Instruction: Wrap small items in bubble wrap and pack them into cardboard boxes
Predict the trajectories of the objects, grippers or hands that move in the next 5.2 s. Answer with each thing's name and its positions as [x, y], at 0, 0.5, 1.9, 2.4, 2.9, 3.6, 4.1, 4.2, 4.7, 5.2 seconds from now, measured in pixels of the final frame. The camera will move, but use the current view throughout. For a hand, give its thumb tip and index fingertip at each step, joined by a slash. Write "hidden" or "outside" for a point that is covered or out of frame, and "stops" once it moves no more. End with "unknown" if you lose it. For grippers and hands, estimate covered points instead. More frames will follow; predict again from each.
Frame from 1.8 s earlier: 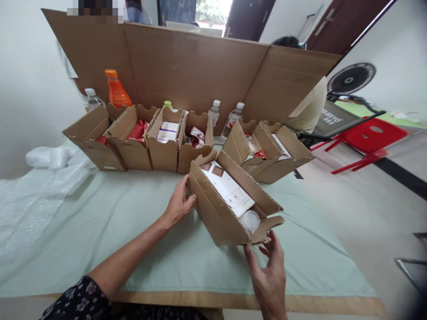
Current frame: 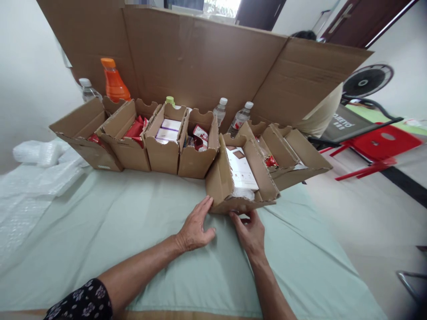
cardboard box with white carton: [239, 178] [227, 146] stops
cardboard box with dark red pouch: [199, 143] [199, 143] [191, 140] [186, 165] [235, 252] [204, 211] [198, 184] stops
left hand: [210, 229]/[213, 198] [210, 227]/[213, 199] [210, 227]/[217, 213] [189, 220]/[193, 208] [170, 234]/[165, 209] [170, 221]/[162, 197] [170, 210]/[162, 183] [161, 212]/[158, 189] [55, 213]/[54, 199] [55, 193]/[58, 183]
right hand: [231, 210]/[238, 210] [232, 191]/[235, 192] [208, 161]/[211, 143] [210, 180]/[206, 180] [307, 286]/[318, 258] [227, 229]/[226, 218] [218, 209]/[221, 206] stops

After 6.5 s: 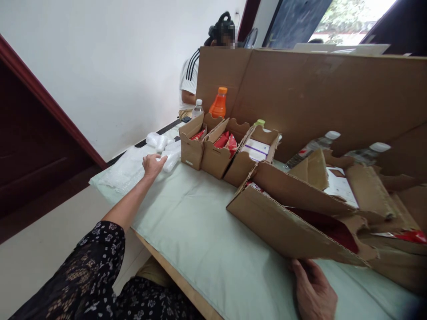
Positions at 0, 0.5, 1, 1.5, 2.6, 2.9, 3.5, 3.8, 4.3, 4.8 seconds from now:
bubble wrap sheet: [169, 158] [166, 163] [207, 202] [223, 243] [233, 269] [240, 272] [236, 269] stops
left hand: [164, 157]/[162, 160] [162, 153]/[162, 153] [200, 234]/[203, 235] [202, 295]/[206, 294] [225, 298]/[235, 297] [217, 278]/[228, 270] [221, 280]/[231, 270] [214, 276]/[227, 267] [221, 271]/[231, 264] [223, 270]/[232, 263]
right hand: [292, 258]/[294, 258] [292, 258]/[294, 256] [298, 268]/[296, 260] [236, 271]/[248, 249] [270, 271]/[267, 258] [264, 291]/[273, 272] [241, 277]/[241, 260] [242, 278]/[241, 261] [243, 275]/[242, 259] [244, 273]/[243, 260]

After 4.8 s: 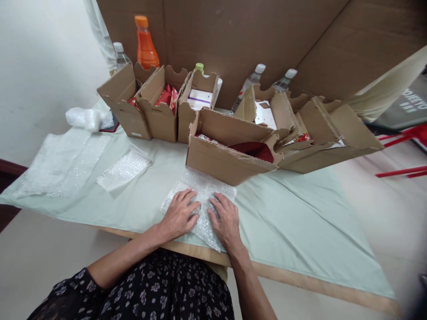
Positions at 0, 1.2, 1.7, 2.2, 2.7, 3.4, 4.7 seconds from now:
left hand: [195, 213]/[201, 205] [189, 209]/[195, 202] [189, 208]/[194, 201] [180, 214]/[186, 203] [177, 227]/[185, 207] [176, 200]/[181, 201] [187, 189]/[187, 190]
right hand: [210, 208]/[208, 200] [210, 208]/[208, 200] [211, 208]/[208, 200] [210, 225]/[210, 213] [204, 223]/[200, 217] [249, 260]/[232, 212] [230, 209]/[231, 215]

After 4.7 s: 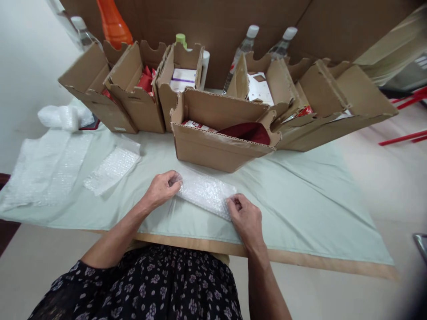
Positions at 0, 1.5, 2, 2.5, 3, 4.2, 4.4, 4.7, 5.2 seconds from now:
bubble wrap sheet: [205, 193] [196, 195] [192, 194] [189, 194] [187, 195] [193, 190] [194, 190] [193, 189] [197, 199]
left hand: [180, 183]/[180, 184] [168, 177]/[171, 165] [179, 187]/[184, 178] [181, 205]/[188, 201] [188, 232]/[194, 216] [182, 204]/[185, 192] [181, 205]/[185, 191] [181, 197]/[185, 185] [183, 205]/[189, 200]
right hand: [228, 198]/[229, 204] [224, 202]/[224, 195] [212, 212]/[210, 210] [209, 218]/[201, 209] [208, 215]/[202, 210] [203, 204]/[201, 202] [203, 202]/[202, 201] [203, 210]/[200, 197] [204, 206]/[199, 198]

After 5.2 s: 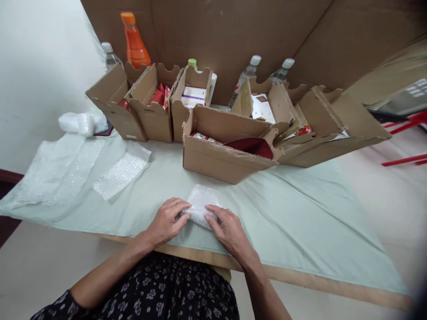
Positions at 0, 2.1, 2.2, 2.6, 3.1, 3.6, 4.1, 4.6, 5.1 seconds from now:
cardboard box with dark red pouch: [230, 145] [229, 137] [230, 137] [227, 133] [231, 135] [230, 156] [223, 152] [207, 156] [209, 147]
bubble wrap sheet: [202, 207] hidden [265, 138] [219, 149] [232, 144] [233, 166] [232, 163] [220, 154] [223, 146]
left hand: [188, 213]/[193, 208] [200, 156]/[209, 153] [199, 156]/[209, 153] [199, 156]/[209, 152] [187, 151]/[172, 120] [200, 174]/[194, 161] [185, 183]/[174, 159] [187, 205]/[172, 178] [203, 215]/[199, 185]

